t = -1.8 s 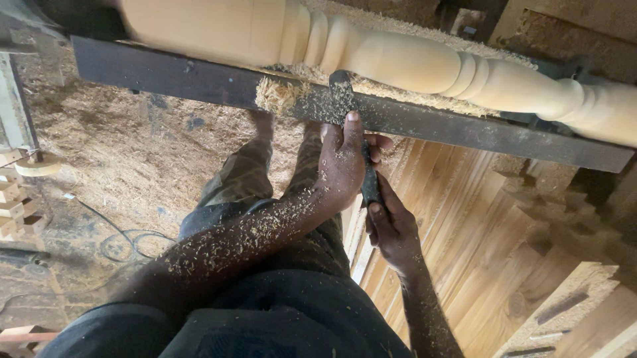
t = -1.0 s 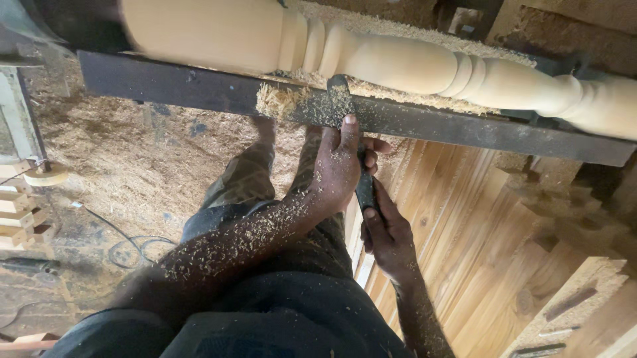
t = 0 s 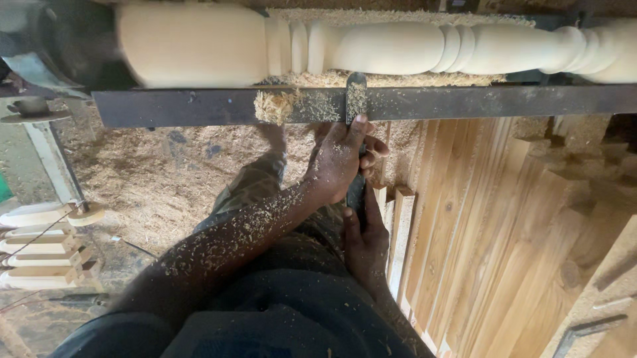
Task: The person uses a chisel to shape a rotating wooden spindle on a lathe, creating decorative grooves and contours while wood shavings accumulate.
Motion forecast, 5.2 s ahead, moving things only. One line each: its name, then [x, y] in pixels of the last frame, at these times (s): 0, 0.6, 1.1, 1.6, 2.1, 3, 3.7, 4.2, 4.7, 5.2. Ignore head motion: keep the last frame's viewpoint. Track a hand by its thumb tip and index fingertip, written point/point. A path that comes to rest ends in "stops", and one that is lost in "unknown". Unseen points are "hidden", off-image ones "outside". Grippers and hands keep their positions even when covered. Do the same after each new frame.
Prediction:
long flat dark steel chisel: [355, 151] [357, 147] [354, 144] [355, 144] [354, 144] [349, 149] [347, 150] [343, 147] stops
left hand: [363, 118]/[368, 136] [355, 111]/[362, 130] [350, 112]/[362, 125] [346, 108]/[355, 129] [344, 108]/[360, 127] [356, 118]/[359, 136] [346, 116]/[360, 130] [340, 111]/[350, 137] [332, 111]/[349, 143] [328, 111]/[344, 134]
right hand: [348, 210]/[368, 182] [362, 204]/[377, 176] [364, 200]/[377, 171] [367, 198]/[377, 168] [367, 197]/[378, 167] [339, 210]/[359, 180] [345, 207]/[361, 175] [351, 203]/[362, 173] [352, 200]/[362, 169] [352, 198]/[361, 168]

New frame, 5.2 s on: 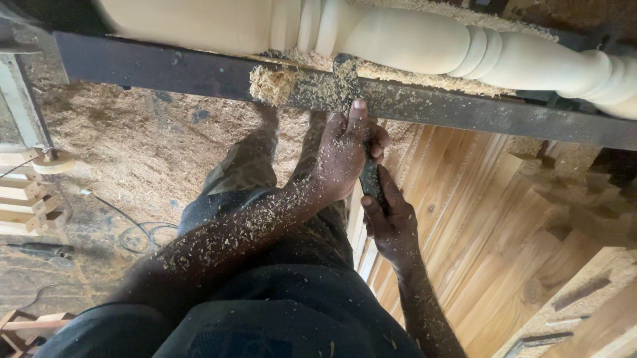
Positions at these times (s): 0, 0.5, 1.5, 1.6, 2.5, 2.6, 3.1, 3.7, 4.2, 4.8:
long flat dark steel chisel: [363, 139] [364, 139] [362, 139] [362, 139] [359, 154] [368, 161] [381, 176] [495, 173] [531, 156] [534, 150]
left hand: [359, 101]/[370, 129] [356, 102]/[377, 136] [349, 100]/[367, 126] [348, 101]/[370, 126] [374, 115]/[381, 129] [394, 132]/[391, 143] [409, 66]/[426, 23] [511, 154]/[502, 163] [548, 126]/[524, 140] [560, 126]/[537, 145]
right hand: [365, 197]/[379, 166] [368, 196]/[379, 164] [371, 195]/[380, 161] [371, 194]/[381, 160] [345, 211]/[367, 179] [348, 216]/[366, 186] [369, 226]/[377, 214] [477, 221]/[497, 197] [526, 199]/[543, 171] [511, 195]/[532, 171]

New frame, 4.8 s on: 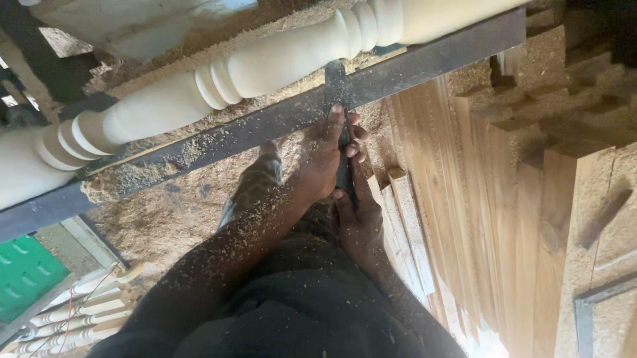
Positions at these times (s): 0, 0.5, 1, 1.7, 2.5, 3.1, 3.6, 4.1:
left hand: [337, 108]/[356, 125] [339, 108]/[359, 123] [342, 108]/[362, 123] [345, 109]/[363, 126] [344, 114]/[362, 126] [343, 110]/[360, 125] [349, 115]/[364, 125] [348, 106]/[366, 118]

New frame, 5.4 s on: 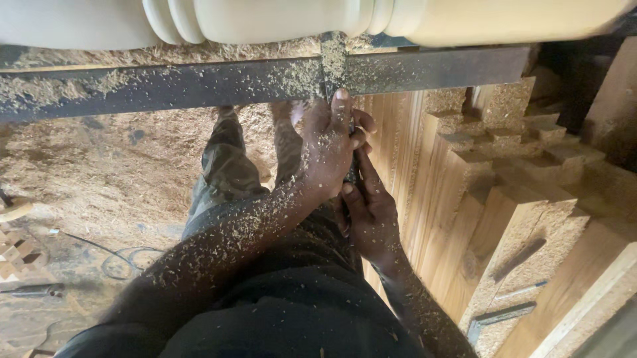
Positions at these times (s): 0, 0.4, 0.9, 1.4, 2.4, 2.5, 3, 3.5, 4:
long flat dark steel chisel: [344, 124] [342, 126] [341, 126] [343, 128] [365, 141] [370, 150] [296, 197] [214, 253] [482, 302]
left hand: [344, 96]/[348, 111] [334, 93]/[343, 110] [332, 92]/[349, 115] [328, 94]/[349, 108] [335, 123]/[370, 111] [346, 148]/[328, 131] [174, 63]/outside [196, 228]/[207, 199] [112, 233]/[122, 222]
right hand: [346, 184]/[359, 144] [348, 182]/[359, 140] [357, 183]/[361, 140] [358, 180]/[358, 140] [345, 198]/[370, 159] [343, 212]/[371, 174] [265, 255]/[302, 223] [233, 293]/[246, 268] [435, 304]/[457, 307]

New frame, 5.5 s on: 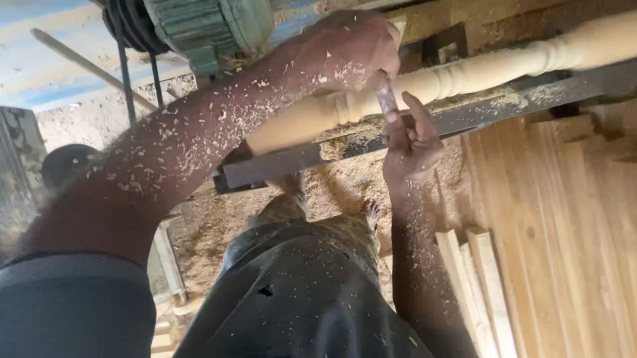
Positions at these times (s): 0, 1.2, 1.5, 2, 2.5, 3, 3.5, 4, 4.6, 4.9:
chisel with yellow and black handle: hidden hidden [47, 174] [47, 174] [49, 269] [376, 143] [347, 140] [339, 127] stops
left hand: [379, 91]/[382, 83] [362, 289]/[373, 294] [201, 250]/[209, 240] [12, 284]/[11, 287] [54, 314]/[78, 288] [307, 211]/[307, 199] [325, 133]/[340, 136] [326, 114]/[340, 132] stops
right hand: [397, 114]/[404, 97] [590, 243]/[593, 238] [355, 247]/[355, 234] [200, 260]/[207, 240] [149, 290]/[146, 261] [360, 168]/[373, 165] [352, 157]/[350, 129] [345, 138]/[342, 116] stops

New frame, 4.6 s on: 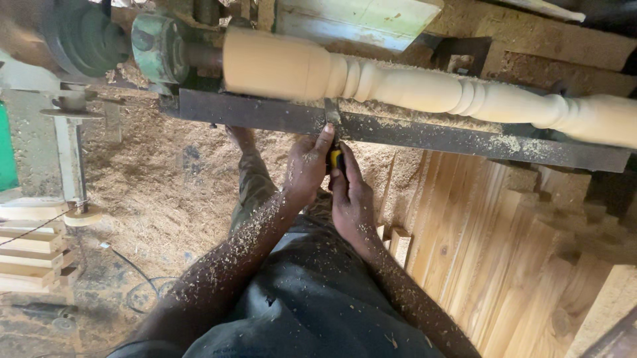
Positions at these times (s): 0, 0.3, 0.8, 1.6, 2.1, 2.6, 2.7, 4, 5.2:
chisel with yellow and black handle: [334, 147] [334, 148] [335, 147] [343, 146] [350, 146] [347, 149] [348, 149] [360, 153] [346, 146]
left hand: [328, 129]/[332, 154] [327, 129]/[332, 154] [327, 129]/[327, 145] [331, 130]/[338, 150] [337, 131]/[349, 155] [339, 130]/[346, 152] [340, 131]/[348, 153] [356, 138]/[353, 162] [339, 132]/[343, 155]
right hand: [338, 169]/[344, 142] [337, 169]/[343, 143] [340, 169]/[344, 140] [353, 167]/[354, 137] [360, 167]/[358, 140] [352, 167]/[356, 141] [351, 167]/[356, 141] [366, 169]/[373, 145] [351, 165]/[357, 141]

